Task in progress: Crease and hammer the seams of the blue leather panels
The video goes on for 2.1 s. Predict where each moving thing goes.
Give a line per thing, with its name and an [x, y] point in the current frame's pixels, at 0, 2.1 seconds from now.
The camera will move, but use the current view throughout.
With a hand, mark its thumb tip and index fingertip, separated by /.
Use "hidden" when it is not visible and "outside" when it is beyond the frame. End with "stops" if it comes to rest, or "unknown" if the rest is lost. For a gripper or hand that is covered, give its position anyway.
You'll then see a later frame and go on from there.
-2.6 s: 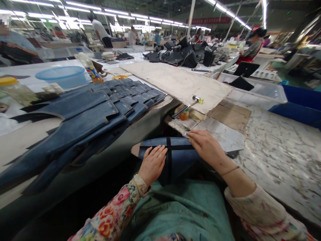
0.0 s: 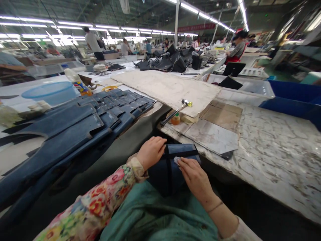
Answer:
blue leather panel with black seam tape: [169, 166] [161, 167]
small whitish creasing tool: [177, 161] [183, 164]
right hand: [183, 167]/[176, 160] [188, 172]/[184, 161]

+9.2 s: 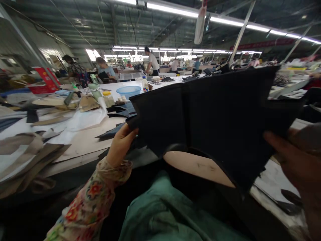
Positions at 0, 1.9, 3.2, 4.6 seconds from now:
blue leather panel with black seam tape: [206, 117] [204, 176] [195, 181] [193, 183]
small whitish creasing tool: hidden [252, 169] [233, 187] [230, 181]
right hand: [260, 133]/[256, 126] [242, 169]/[237, 167] [229, 185]/[232, 180] [225, 180]/[228, 170]

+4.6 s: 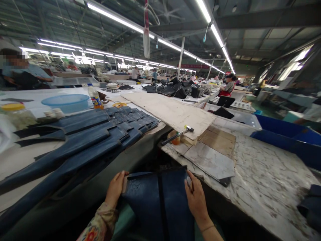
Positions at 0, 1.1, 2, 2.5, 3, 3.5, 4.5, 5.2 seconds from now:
blue leather panel with black seam tape: [160, 201] [174, 207] [179, 201] [172, 190] [172, 190] [171, 189] [173, 190] [174, 187]
small whitish creasing tool: [190, 183] [207, 190] [216, 200] [217, 211] [215, 223] [215, 191] [205, 189] [180, 186]
left hand: [125, 171]/[128, 174] [139, 172]/[141, 174] [183, 184]/[188, 180] [184, 190]/[191, 181] [195, 202]/[204, 196] [198, 196]/[201, 191] [197, 199]/[199, 190] [171, 200]/[174, 187]
right hand: [186, 183]/[187, 172] [202, 189]/[203, 179] [209, 197]/[206, 191] [211, 211]/[209, 205] [216, 224]/[208, 208] [210, 191]/[206, 183] [210, 200]/[204, 189] [184, 195]/[179, 185]

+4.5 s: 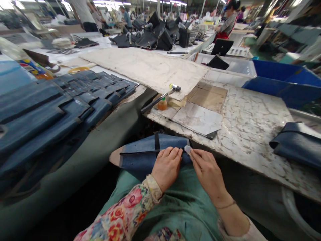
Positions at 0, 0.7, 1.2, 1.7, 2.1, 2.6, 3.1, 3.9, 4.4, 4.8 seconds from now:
blue leather panel with black seam tape: [155, 157] [155, 155] [156, 156] [156, 154] [154, 151] [156, 154] [152, 157] [146, 156] [155, 156] [154, 158]
small whitish creasing tool: [188, 150] [162, 152] [163, 155] [161, 154] [158, 152] [160, 149] [147, 153] [116, 155] [126, 154] [157, 156]
left hand: [180, 160]/[183, 150] [153, 166]/[156, 155] [153, 165]/[155, 156] [154, 162]/[158, 156] [153, 164]/[157, 154] [153, 164]/[157, 155] [142, 166]/[147, 155] [114, 167]/[118, 157] [121, 167]/[123, 155] [125, 164]/[127, 154]
right hand: [193, 158]/[187, 149] [166, 160]/[161, 152] [167, 160]/[162, 154] [165, 158]/[161, 156] [162, 155]/[158, 154] [165, 155]/[158, 150] [153, 158]/[147, 154] [124, 161]/[118, 158] [131, 162]/[125, 157] [165, 164]/[157, 157]

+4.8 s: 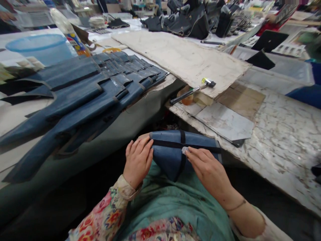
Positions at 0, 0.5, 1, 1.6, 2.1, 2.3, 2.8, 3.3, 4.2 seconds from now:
small metal-handled mallet: [193, 91] [193, 91] [193, 91] [199, 88] [186, 113] [185, 147] [185, 150] [181, 156] [168, 151]
small whitish creasing tool: [185, 151] [191, 148] [215, 149] [216, 149] [215, 153] [215, 156] [215, 156] [216, 159] [214, 157]
left hand: [152, 150]/[155, 141] [184, 157]/[189, 148] [186, 153]/[188, 148] [192, 98]/[191, 93] [182, 124]/[176, 131] [173, 160]/[167, 166] [167, 172]/[164, 178] [167, 171]/[164, 178] [156, 174]/[154, 180]
right hand: [193, 160]/[184, 151] [197, 156]/[190, 147] [220, 158]/[215, 148] [220, 158]/[215, 148] [219, 162]/[214, 152] [219, 166]/[214, 156] stops

